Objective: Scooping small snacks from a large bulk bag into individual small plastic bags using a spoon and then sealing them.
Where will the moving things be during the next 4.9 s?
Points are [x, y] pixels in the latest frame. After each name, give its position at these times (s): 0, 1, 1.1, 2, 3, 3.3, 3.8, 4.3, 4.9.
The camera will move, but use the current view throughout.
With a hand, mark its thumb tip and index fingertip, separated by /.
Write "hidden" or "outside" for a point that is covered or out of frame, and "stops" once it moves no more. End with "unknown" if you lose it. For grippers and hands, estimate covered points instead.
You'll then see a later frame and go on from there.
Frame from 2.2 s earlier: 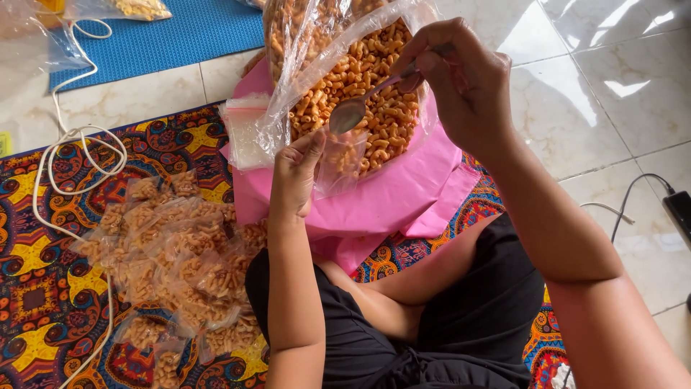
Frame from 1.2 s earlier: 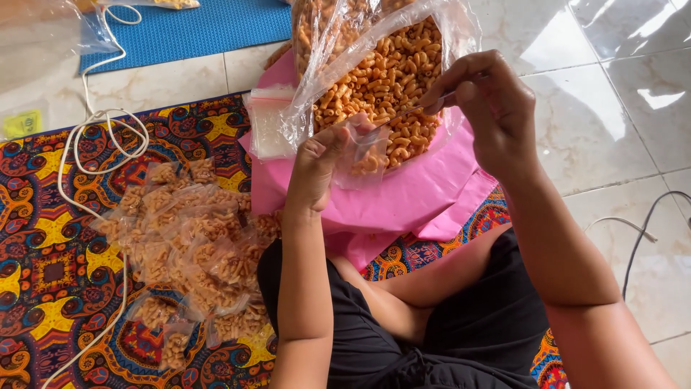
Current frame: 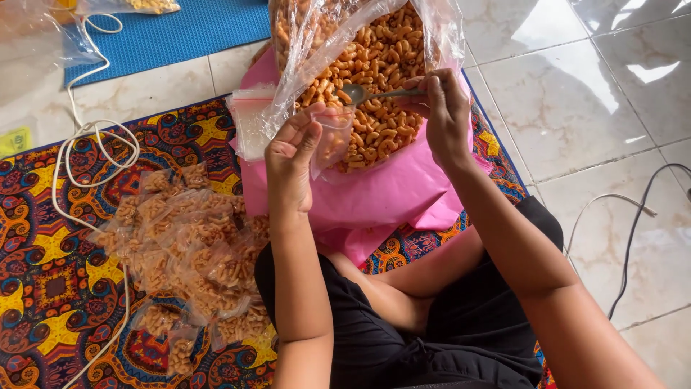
metal spoon: [389, 94] [395, 82] [392, 79] [419, 79] [411, 72] [408, 66] [389, 64] [372, 66] [370, 86]
small clear zip bag: [331, 138] [347, 142] [347, 141] [344, 146] [344, 138] [346, 138] stops
left hand: [322, 131]/[318, 107] [332, 122]/[338, 117] [331, 122]/[337, 113] [323, 127]/[334, 111] [322, 123]/[328, 101] [325, 125]/[330, 107] [324, 125]/[331, 110] [324, 127]/[333, 116] [326, 127]/[333, 106]
right hand: [432, 81]/[424, 83] [463, 62]/[445, 64] [456, 65]/[439, 68] [459, 43]/[445, 50] [486, 45]/[467, 52] [495, 19]/[469, 27] [452, 14]/[430, 23] [417, 11]/[400, 25] [407, 43]/[387, 57]

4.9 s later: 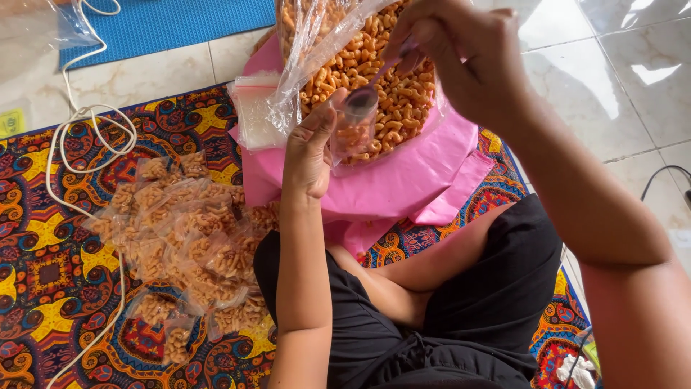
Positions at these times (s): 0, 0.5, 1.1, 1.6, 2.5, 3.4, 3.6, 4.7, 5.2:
metal spoon: [381, 73] [380, 90] [415, 96] [416, 83] [391, 63] [422, 53] [425, 80] [398, 77] [383, 100]
small clear zip bag: [354, 133] [359, 130] [325, 120] [339, 128] [349, 131] [337, 128] [323, 125] [350, 132] [353, 137]
left hand: [332, 116]/[339, 94] [335, 121]/[342, 95] [289, 115]/[301, 87] [313, 117]/[329, 96] [322, 112]/[335, 111] [314, 112]/[319, 95] [296, 110]/[306, 91] [328, 116]/[337, 106] [332, 119]/[344, 103]
right hand: [423, 27]/[400, 42] [416, 52]/[404, 66] [455, 65]/[444, 76] [480, 62]/[463, 69] [474, 28]/[446, 30] [526, 11]/[497, 11] [463, 56]/[451, 62] [470, 63]/[448, 66] [442, 68]/[425, 75]

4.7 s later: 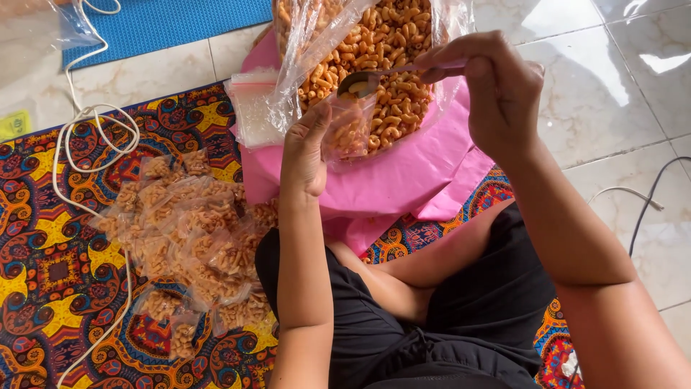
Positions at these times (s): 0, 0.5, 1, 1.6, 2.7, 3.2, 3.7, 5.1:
metal spoon: [395, 70] [380, 94] [408, 54] [395, 78] [388, 78] [385, 89] [390, 87] [418, 56]
small clear zip bag: [349, 128] [352, 132] [347, 126] [322, 119] [356, 131] [359, 131] [363, 134] [346, 128]
left hand: [327, 112]/[335, 101] [330, 114]/[342, 97] [326, 112]/[332, 94] [294, 107]/[304, 86] [333, 114]/[344, 94] [337, 118]/[348, 97] [343, 122]/[351, 103] [325, 110]/[332, 91]
right hand: [469, 54]/[446, 58] [440, 60]/[423, 68] [525, 19]/[493, 30] [438, 61]/[424, 69] [445, 28]/[427, 41] [441, 29]/[419, 49] [445, 36]/[424, 52] [523, 32]/[493, 37]

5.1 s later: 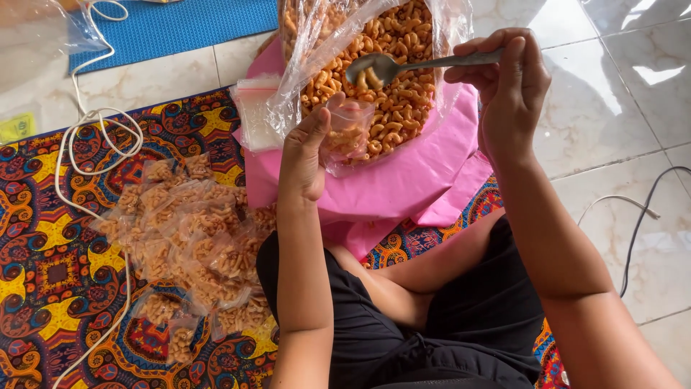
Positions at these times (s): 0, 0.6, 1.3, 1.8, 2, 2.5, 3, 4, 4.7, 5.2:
metal spoon: [418, 66] [395, 85] [412, 93] [432, 72] [431, 70] [405, 69] [382, 82] [401, 82] [421, 60] [430, 50]
small clear zip bag: [348, 134] [346, 134] [325, 124] [349, 130] [355, 133] [355, 135] [355, 138] [356, 138] [351, 135] [325, 128]
left hand: [327, 116]/[334, 98] [325, 119]/[333, 99] [302, 114]/[309, 89] [328, 114]/[337, 92] [330, 114]/[344, 96] [332, 118]/[347, 118] [330, 121]/[342, 116] [333, 119]/[345, 98] [329, 119]/[344, 96] [306, 109]/[313, 88]
right hand: [518, 44]/[489, 48] [485, 60]/[455, 62] [461, 82]/[447, 87] [519, 58]/[496, 64] [527, 45]/[503, 53] [493, 23]/[467, 30] [430, 29]/[411, 42] [467, 14]/[442, 34] [532, 1]/outside [468, 44]/[458, 40]

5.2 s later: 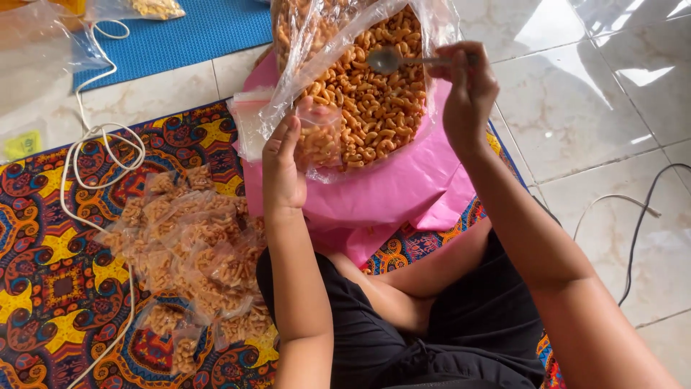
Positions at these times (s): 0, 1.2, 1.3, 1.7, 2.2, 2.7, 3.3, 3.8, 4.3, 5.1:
metal spoon: [418, 61] [404, 46] [391, 56] [403, 75] [408, 95] [421, 82] [380, 103] [382, 97] [390, 101] [385, 109]
small clear zip bag: [318, 139] [321, 140] [321, 139] [320, 141] [327, 141] [334, 144] [341, 146] [344, 148] stops
left hand: [299, 122]/[305, 101] [298, 122]/[309, 103] [299, 123]/[309, 103] [299, 123]/[308, 102] [304, 122]/[313, 102] [315, 127]/[328, 124] [314, 128]/[328, 127] [345, 151]/[335, 131] [343, 151]/[340, 127] [337, 143]/[338, 132]
right hand: [454, 54]/[445, 50] [411, 52]/[399, 53] [400, 54]/[388, 60] [428, 75]/[417, 80] [441, 88]/[421, 105] [491, 65]/[472, 82] [445, 88]/[425, 101] [460, 83]/[439, 91] [466, 80]/[444, 93] [439, 99]/[432, 99]

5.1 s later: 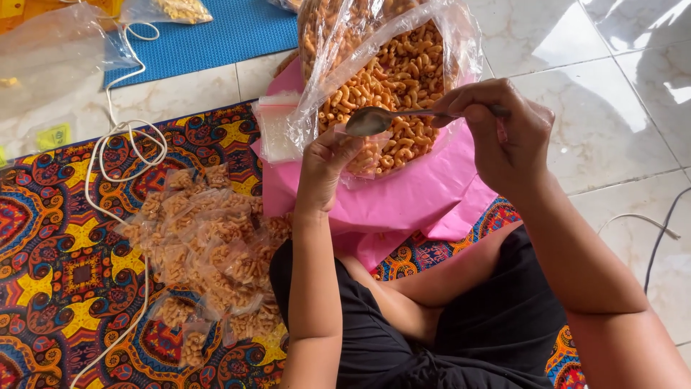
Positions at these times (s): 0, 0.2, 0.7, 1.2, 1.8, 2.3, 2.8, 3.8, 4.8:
metal spoon: [410, 113] [409, 120] [412, 120] [443, 93] [426, 108] [439, 92] [414, 98] [410, 111] [407, 110]
left hand: [358, 145]/[360, 134] [359, 146]/[358, 132] [361, 146]/[360, 125] [350, 141]/[356, 135] [326, 130]/[349, 120] [340, 131]/[360, 130] [338, 131]/[356, 136] [363, 147]/[364, 129] [362, 148]/[363, 128]
right hand: [466, 105]/[458, 105] [458, 112]/[451, 115] [464, 115]/[452, 120] [523, 79]/[505, 81] [475, 96]/[455, 103] [516, 68]/[503, 73] [474, 73]/[460, 77] [462, 84]/[453, 92] [461, 83]/[451, 93]

